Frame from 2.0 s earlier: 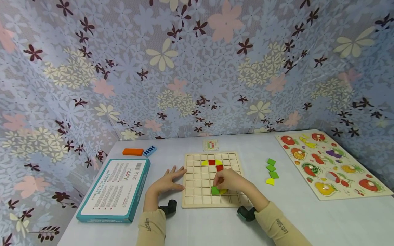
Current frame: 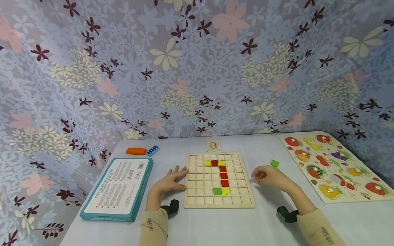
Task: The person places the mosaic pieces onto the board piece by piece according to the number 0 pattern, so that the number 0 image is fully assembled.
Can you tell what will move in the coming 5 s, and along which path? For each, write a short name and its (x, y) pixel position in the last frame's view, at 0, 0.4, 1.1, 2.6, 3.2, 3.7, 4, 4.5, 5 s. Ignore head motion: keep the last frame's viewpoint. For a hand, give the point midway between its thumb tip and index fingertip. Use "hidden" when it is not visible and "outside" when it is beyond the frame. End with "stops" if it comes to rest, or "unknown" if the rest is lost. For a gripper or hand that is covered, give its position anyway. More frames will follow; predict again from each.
yellow quarter-circle mosaic piece: (273, 184) (273, 184) (273, 185) (256, 178) (241, 175) (228, 175) (223, 176) (217, 178) (211, 184)
right hand: (259, 180) (273, 183) (277, 185) (260, 176) (244, 173) (232, 173) (227, 174) (221, 175) (214, 181)

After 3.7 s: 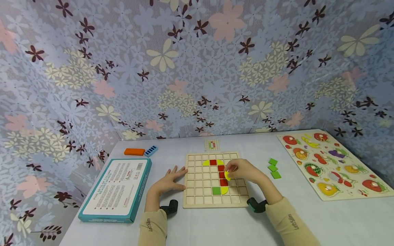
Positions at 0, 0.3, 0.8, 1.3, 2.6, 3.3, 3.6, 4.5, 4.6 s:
yellow quarter-circle mosaic piece: (227, 176) (222, 177) (216, 178) (210, 184) (208, 191) stops
right hand: (231, 173) (226, 174) (220, 176) (213, 182) (217, 181) (232, 167) (240, 163) (262, 160) (263, 160)

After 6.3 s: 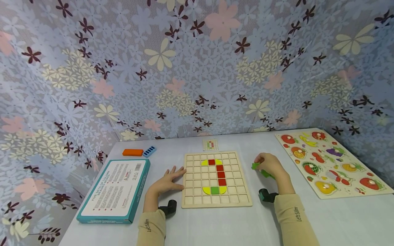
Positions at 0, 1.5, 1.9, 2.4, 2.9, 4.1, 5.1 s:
green square mosaic piece: (255, 166) (236, 162) (227, 165) (211, 165) (205, 166) stops
right hand: (259, 165) (239, 159) (230, 162) (215, 163) (210, 163) (211, 166) (218, 162)

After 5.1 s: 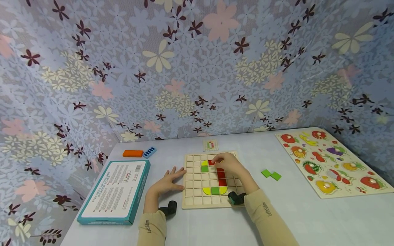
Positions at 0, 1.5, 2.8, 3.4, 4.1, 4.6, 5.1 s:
green square mosaic piece: (266, 174) (266, 174) (261, 170) (261, 170) (255, 164) (246, 162) (241, 163)
right hand: (218, 163) (257, 163) (261, 168) (261, 167) (257, 162) (250, 158) (245, 158)

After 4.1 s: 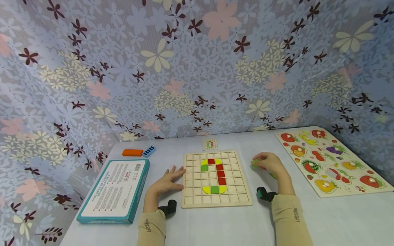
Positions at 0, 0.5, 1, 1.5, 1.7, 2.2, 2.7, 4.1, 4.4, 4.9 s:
green square mosaic piece: (255, 163) (246, 162) (241, 163) (232, 163) (227, 165) (215, 168) (207, 172) (205, 175) stops
right hand: (256, 161) (250, 157) (245, 157) (235, 159) (230, 160) (219, 164) (213, 168) (210, 171) (211, 171) (213, 168)

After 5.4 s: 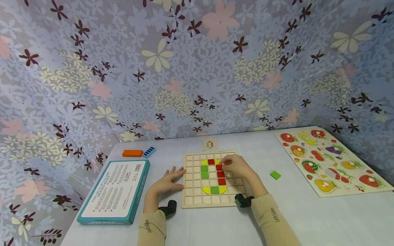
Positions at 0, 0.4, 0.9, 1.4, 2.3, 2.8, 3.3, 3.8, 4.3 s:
green square mosaic piece: (275, 175) (275, 175) (275, 175) (275, 175) (276, 176) (274, 176) (269, 173) (260, 172) (249, 168)
right hand: (226, 165) (236, 164) (250, 165) (260, 164) (272, 172) (272, 171) (268, 167) (259, 164) (251, 164)

